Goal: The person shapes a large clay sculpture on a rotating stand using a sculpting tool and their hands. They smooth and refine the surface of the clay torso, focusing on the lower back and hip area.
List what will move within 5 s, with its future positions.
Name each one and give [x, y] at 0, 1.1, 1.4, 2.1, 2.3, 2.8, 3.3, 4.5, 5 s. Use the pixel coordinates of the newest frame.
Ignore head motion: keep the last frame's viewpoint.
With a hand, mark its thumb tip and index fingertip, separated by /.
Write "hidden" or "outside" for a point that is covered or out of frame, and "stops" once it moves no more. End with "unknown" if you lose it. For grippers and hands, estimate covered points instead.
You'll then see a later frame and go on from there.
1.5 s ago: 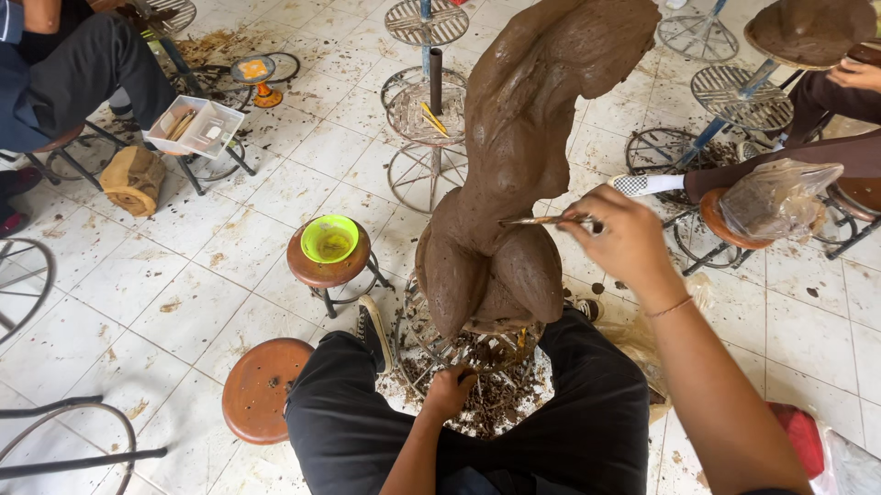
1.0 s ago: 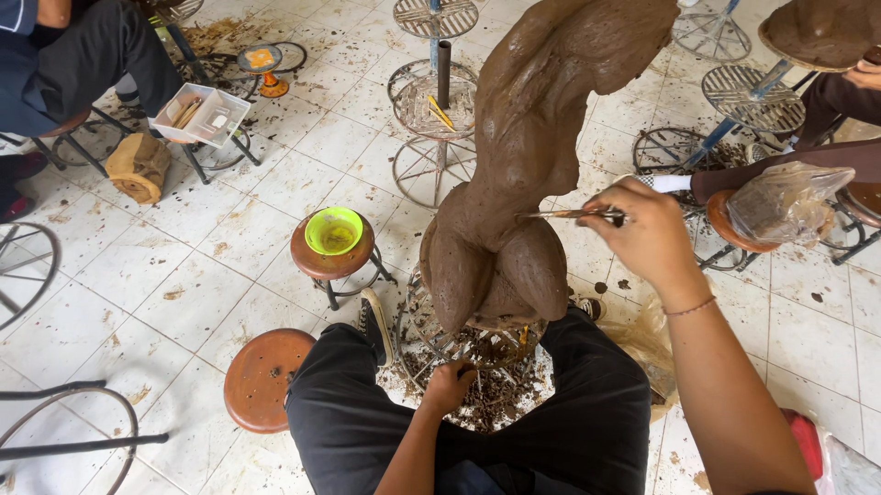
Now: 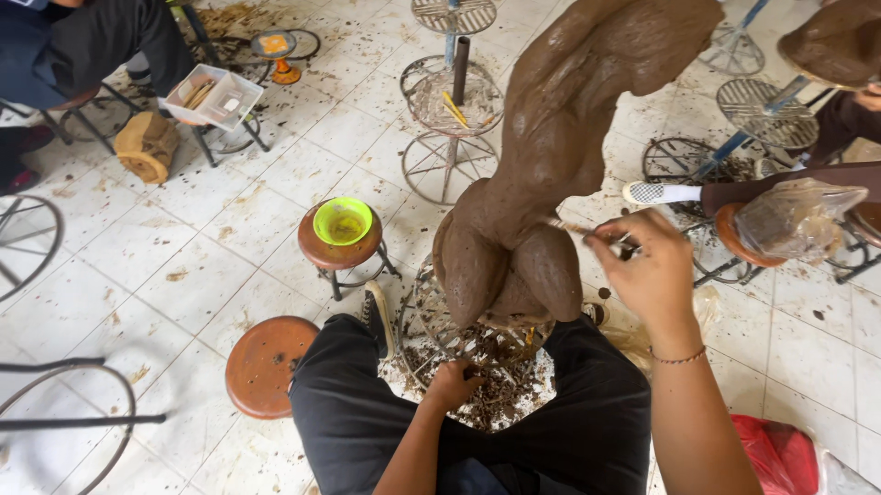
brown clay torso sculpture: [549, 154] [549, 154] [549, 154] [549, 154] [549, 154] [549, 154] [549, 154] [570, 164] [570, 170]
rotating metal sculpting stand: [468, 337] [468, 337] [468, 337] [468, 337] [468, 337] [468, 337] [468, 337] [490, 339] [488, 341]
wire-loop sculpting tool with wooden handle: [589, 234] [544, 248] [548, 250] [569, 233] [555, 239] [557, 232] [590, 216] [575, 244] [559, 252]
left hand: [482, 379]/[475, 372] [478, 379]/[473, 376] [479, 381]/[472, 380] [479, 380]/[474, 378] [480, 381]/[475, 376] [480, 381]/[475, 376] [484, 380]/[477, 376] [455, 309]/[466, 312] [469, 316]/[483, 330]
right hand: [587, 239]/[600, 233] [554, 256]/[555, 253] [557, 258]/[560, 254] [578, 241]/[590, 238] [557, 244]/[566, 238] [553, 236]/[557, 230] [594, 221]/[609, 214] [581, 251]/[588, 246] [565, 262]/[574, 258]

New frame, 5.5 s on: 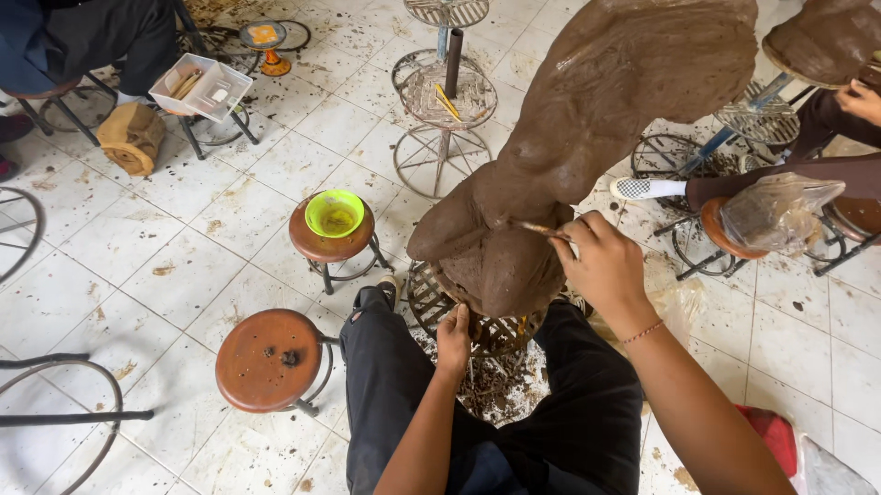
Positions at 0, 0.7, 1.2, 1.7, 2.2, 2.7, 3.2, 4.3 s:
rotating metal sculpting stand: [482, 327] [480, 328] [481, 328] [481, 329] [470, 324] [470, 324] [470, 324] [464, 315]
wire-loop sculpting tool with wooden handle: [551, 231] [574, 221] [583, 205] [580, 208] [571, 223] [563, 219] [571, 206] [536, 336]
left hand: [462, 306]/[478, 325] [460, 307]/[477, 323] [464, 309]/[488, 329] [470, 306]/[472, 318] [499, 347]/[507, 353] [495, 356]/[498, 351] [506, 368]/[498, 349] [494, 317]/[512, 324]
right hand: [558, 239]/[566, 237] [579, 229]/[593, 226] [594, 217]/[608, 213] [592, 217]/[605, 214] [572, 228]/[590, 225] [564, 226]/[582, 225] [573, 208]/[584, 207] [537, 347]/[535, 340]

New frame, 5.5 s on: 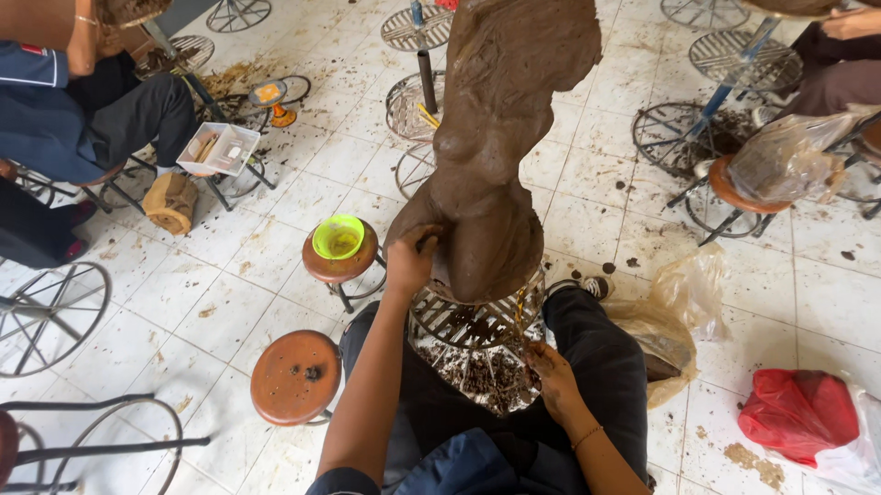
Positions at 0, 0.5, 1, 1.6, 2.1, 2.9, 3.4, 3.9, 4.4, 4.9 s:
wire-loop sculpting tool with wooden handle: [523, 341] [519, 343] [521, 347] [518, 353] [514, 355] stops
left hand: [433, 239]/[439, 228] [433, 258]/[446, 232] [428, 271]/[435, 255] [420, 273]/[446, 238] [418, 268]/[448, 233] [425, 264]/[446, 237] [422, 266]/[443, 239] [419, 267]/[443, 239] [415, 261]/[443, 229] [420, 258]/[448, 231]
right hand: [525, 353]/[526, 353] [519, 357]/[521, 356] [519, 359]/[517, 356] [514, 361]/[514, 357] [512, 364]/[512, 361] [509, 364]/[508, 362] [509, 363]/[508, 362] [507, 357]/[506, 355] [511, 364]/[510, 363] [509, 365]/[508, 363]

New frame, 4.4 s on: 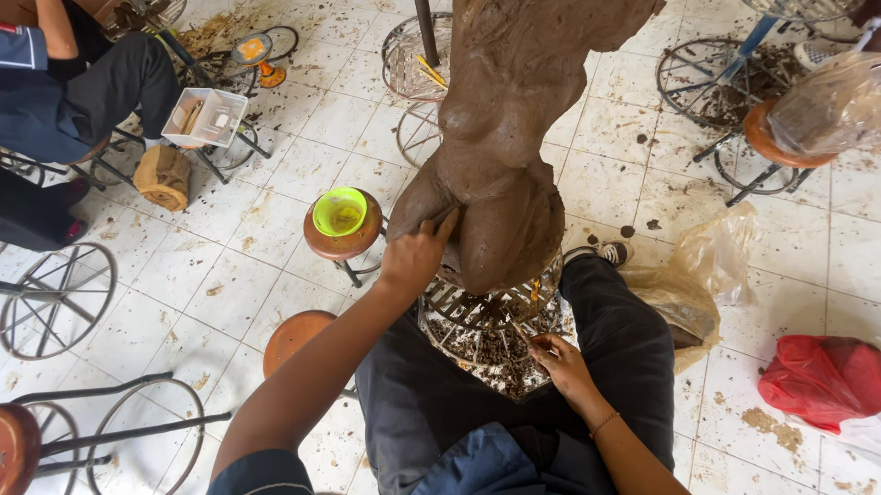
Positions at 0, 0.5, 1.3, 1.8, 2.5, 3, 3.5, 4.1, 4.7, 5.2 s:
brown clay torso sculpture: [496, 132] [496, 132] [496, 132] [498, 138] [488, 137] [484, 140] stops
wire-loop sculpting tool with wooden handle: [531, 342] [529, 343] [528, 342] [515, 263] [539, 289] [523, 268] [547, 274] [512, 321] [521, 292] [518, 307]
left hand: [425, 247]/[455, 210] [431, 243]/[461, 212] [447, 314]/[461, 304] [467, 305]/[468, 279] [508, 308]/[511, 291] [536, 295]/[547, 279] [499, 305]/[506, 302] [481, 298]/[489, 306] [491, 305]/[495, 305] [487, 306]/[490, 303]
right hand: [530, 350]/[529, 348] [528, 351]/[527, 348] [530, 356]/[533, 351] [528, 276]/[528, 264] [551, 310]/[551, 304] [535, 280]/[537, 272] [556, 288]/[555, 281] [517, 332]/[521, 325] [527, 309]/[530, 301] [526, 321]/[526, 311]

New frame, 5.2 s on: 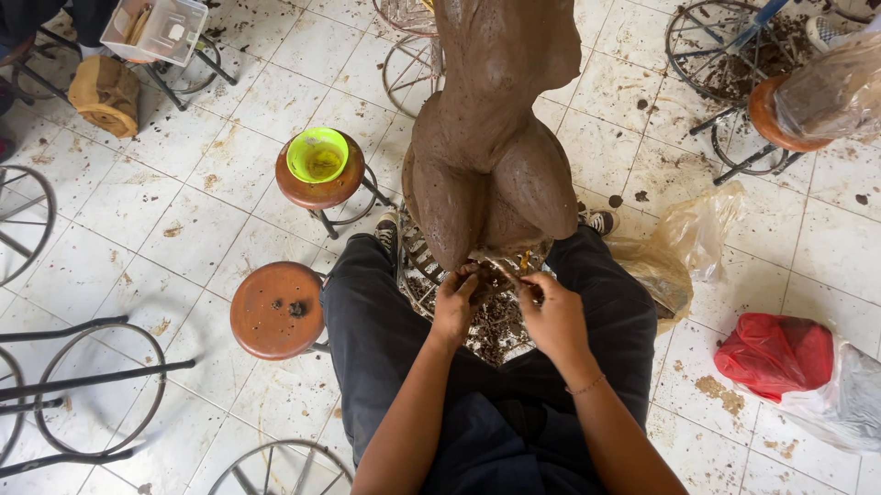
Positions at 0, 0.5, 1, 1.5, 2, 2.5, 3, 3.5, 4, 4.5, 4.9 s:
brown clay torso sculpture: [493, 96] [493, 96] [493, 96] [493, 96] [493, 96] [493, 96] [493, 96] [493, 96] [493, 96] [505, 87] [512, 88]
wire-loop sculpting tool with wooden handle: [513, 278] [521, 249] [536, 278] [515, 247] [521, 238] [531, 264] [527, 275] [517, 235] [527, 265] [497, 294] [526, 309]
left hand: [477, 272]/[479, 269] [487, 278]/[480, 263] [492, 278]/[493, 266] [489, 279]/[491, 270] [496, 281]/[496, 270] [496, 282]/[496, 272] [497, 280]/[497, 270] [503, 283]/[501, 263] [488, 278]/[490, 262] [456, 267]/[456, 249] [439, 250]/[441, 243]
right hand: [520, 293]/[521, 283] [533, 264]/[532, 253] [543, 293]/[544, 281] [523, 267]/[526, 263] [531, 255]/[534, 246] [544, 281]/[543, 273] [534, 288]/[534, 282] [527, 256]/[529, 247] [539, 286]/[540, 278] [505, 315]/[508, 303] [534, 318]/[530, 308]

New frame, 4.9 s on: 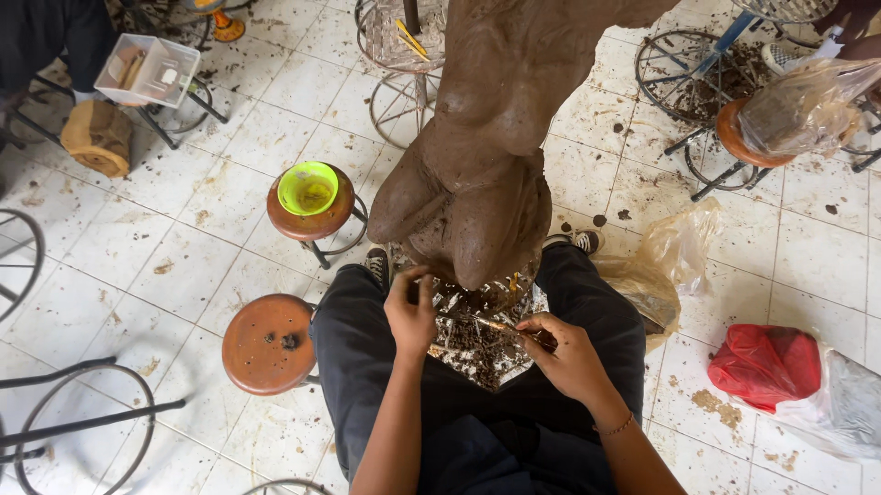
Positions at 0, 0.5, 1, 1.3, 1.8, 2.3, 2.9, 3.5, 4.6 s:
brown clay torso sculpture: [486, 124] [486, 121] [486, 121] [486, 121] [489, 123] [482, 146] [489, 130] [478, 139] [473, 141]
wire-loop sculpting tool with wooden handle: [512, 330] [518, 331] [508, 328] [490, 326] [618, 265] [521, 286] hidden hidden hidden
yellow sculpting knife: [513, 285] [513, 285] [513, 285] [513, 285] [513, 285] [521, 284] [529, 283] [533, 248] [486, 219]
left hand: [426, 276]/[428, 269] [425, 250]/[443, 213] [472, 314]/[470, 279] [463, 330]/[465, 322] [401, 290]/[418, 300] [443, 298]/[448, 292] [429, 267]/[438, 263] [451, 284]/[447, 295] [439, 273]/[446, 278]
right hand: [521, 339]/[516, 328] [534, 345]/[531, 337] [524, 339]/[520, 327] [510, 335]/[509, 319] [611, 254]/[603, 254] [506, 278]/[518, 277] [523, 289]/[534, 281] [552, 286]/[555, 243] [504, 237]/[500, 227]

